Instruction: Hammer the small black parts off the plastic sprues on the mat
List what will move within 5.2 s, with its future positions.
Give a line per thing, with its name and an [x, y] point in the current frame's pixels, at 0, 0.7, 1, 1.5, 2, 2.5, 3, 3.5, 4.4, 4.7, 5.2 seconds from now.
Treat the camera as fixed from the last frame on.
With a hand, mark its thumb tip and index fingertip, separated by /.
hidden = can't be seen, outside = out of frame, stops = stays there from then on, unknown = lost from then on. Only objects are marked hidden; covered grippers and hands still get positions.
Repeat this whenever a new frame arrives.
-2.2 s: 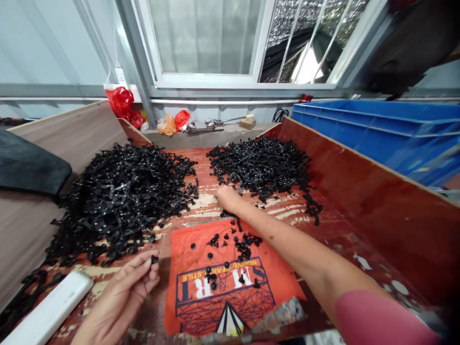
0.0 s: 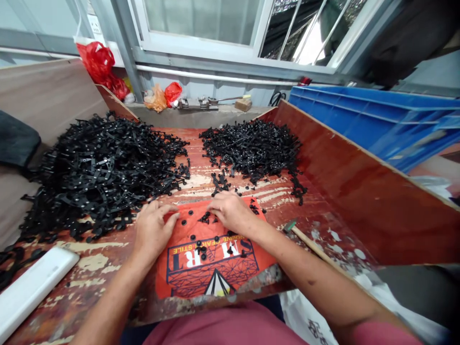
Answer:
left hand: [180, 213]/[180, 212] [167, 233]/[164, 239] [180, 231]/[175, 237] [181, 252]/[178, 264] [172, 246]/[169, 253] [180, 253]/[179, 259] [209, 219]/[206, 223] [187, 211]/[184, 206] [201, 214]/[199, 214] [199, 223]/[196, 222] [219, 236]/[217, 239]
right hand: [212, 208]/[208, 211] [201, 222]/[197, 226] [206, 223]/[200, 226] [202, 240]/[205, 242] [206, 238]/[205, 238] [198, 241]/[197, 240] [210, 210]/[209, 217] [207, 206]/[204, 209] [215, 229]/[211, 230] [214, 229]/[215, 233] [233, 252]/[235, 256]

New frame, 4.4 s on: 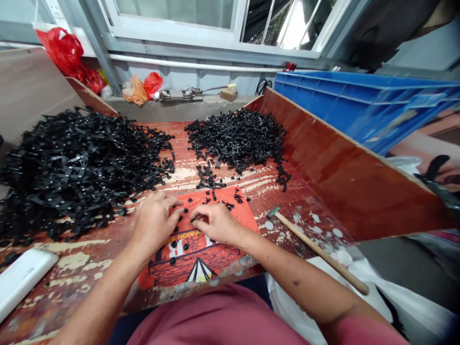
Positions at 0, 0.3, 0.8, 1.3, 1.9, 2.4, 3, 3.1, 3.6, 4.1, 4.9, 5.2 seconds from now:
left hand: [181, 206]/[181, 205] [177, 214]/[175, 214] [200, 225]/[199, 229] [191, 231]/[190, 234] [216, 258]/[219, 259] [177, 256]/[177, 250] [188, 265]/[188, 267] [188, 268]/[188, 265] [183, 197]/[184, 197] [204, 200]/[204, 203] [197, 200]/[194, 206] [193, 204]/[192, 203]
right hand: [196, 219]/[193, 220] [195, 219]/[197, 223] [214, 240]/[216, 244] [212, 251]/[206, 249] [244, 233]/[237, 234] [227, 226]/[221, 228] [235, 221]/[227, 220] [236, 221]/[230, 221] [212, 223]/[205, 222] [219, 193]/[214, 194] [212, 199]/[210, 198] [205, 198]/[201, 199]

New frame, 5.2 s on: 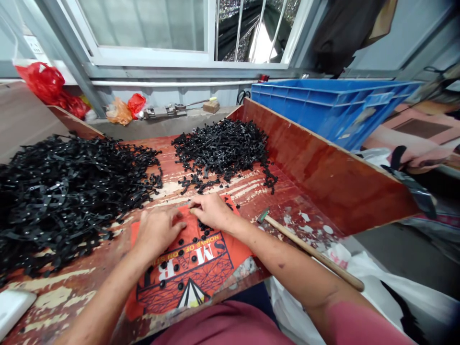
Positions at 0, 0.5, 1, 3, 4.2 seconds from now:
left hand: [181, 219]/[180, 218] [195, 219]/[202, 222] [192, 205]/[191, 208] unknown
right hand: [193, 211]/[189, 213] [209, 202]/[204, 204] [220, 216]/[217, 218] [219, 222]/[215, 223] [229, 242]/[225, 239]

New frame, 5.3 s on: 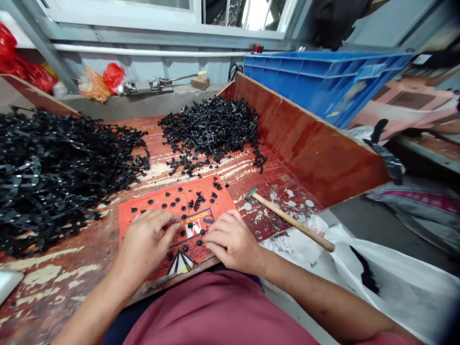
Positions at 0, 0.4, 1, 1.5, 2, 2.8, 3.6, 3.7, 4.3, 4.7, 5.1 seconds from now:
left hand: [180, 223]/[180, 225] [191, 203]/[191, 209] [196, 204]/[195, 207] [193, 205]/[196, 209] [200, 214]/[200, 217] [194, 209]/[192, 213] [184, 186]/[181, 191] [185, 184]/[182, 188] [190, 189]/[186, 191] [184, 175]/[179, 184] [189, 177]/[183, 186]
right hand: [208, 238]/[208, 239] [205, 197]/[203, 200] [217, 214]/[212, 210] [220, 215]/[221, 218] [222, 196]/[219, 196] [204, 196]/[201, 198] [204, 200]/[202, 204] [202, 205]/[202, 207] [199, 183]/[196, 186] [204, 195]/[200, 200] [213, 179]/[207, 181]

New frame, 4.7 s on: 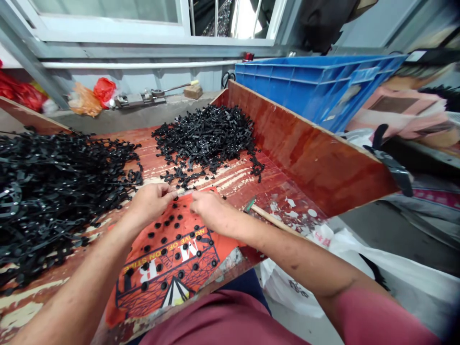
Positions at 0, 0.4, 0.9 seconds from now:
left hand: [176, 193]/[172, 203] [182, 195]/[177, 204] [176, 188]/[175, 191]
right hand: [199, 213]/[195, 219] [207, 195]/[201, 196] unknown

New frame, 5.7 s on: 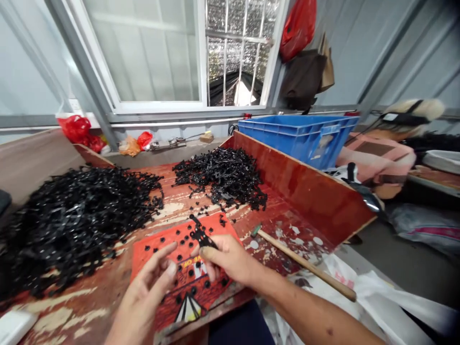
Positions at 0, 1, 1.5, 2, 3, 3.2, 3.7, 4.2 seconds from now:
small hammer with wooden handle: [302, 262] [302, 262] [287, 254] [255, 254] [196, 266] [189, 268] [151, 265] [156, 265]
bunch of black plastic strips: [203, 237] outside [114, 304] [124, 280] [133, 279] stops
left hand: [177, 260]/[175, 245] outside [116, 307]/[112, 323] [124, 280]/[123, 295] [129, 279]/[132, 287] [130, 281]/[133, 289] [128, 282]/[124, 297] [129, 281]/[131, 294]
right hand: [198, 248]/[197, 263] [251, 257]/[244, 246] [281, 248]/[291, 254] [255, 255]/[253, 259] [202, 269]/[194, 265] [196, 269]/[188, 267] [164, 271]/[153, 254] [166, 268]/[158, 249]

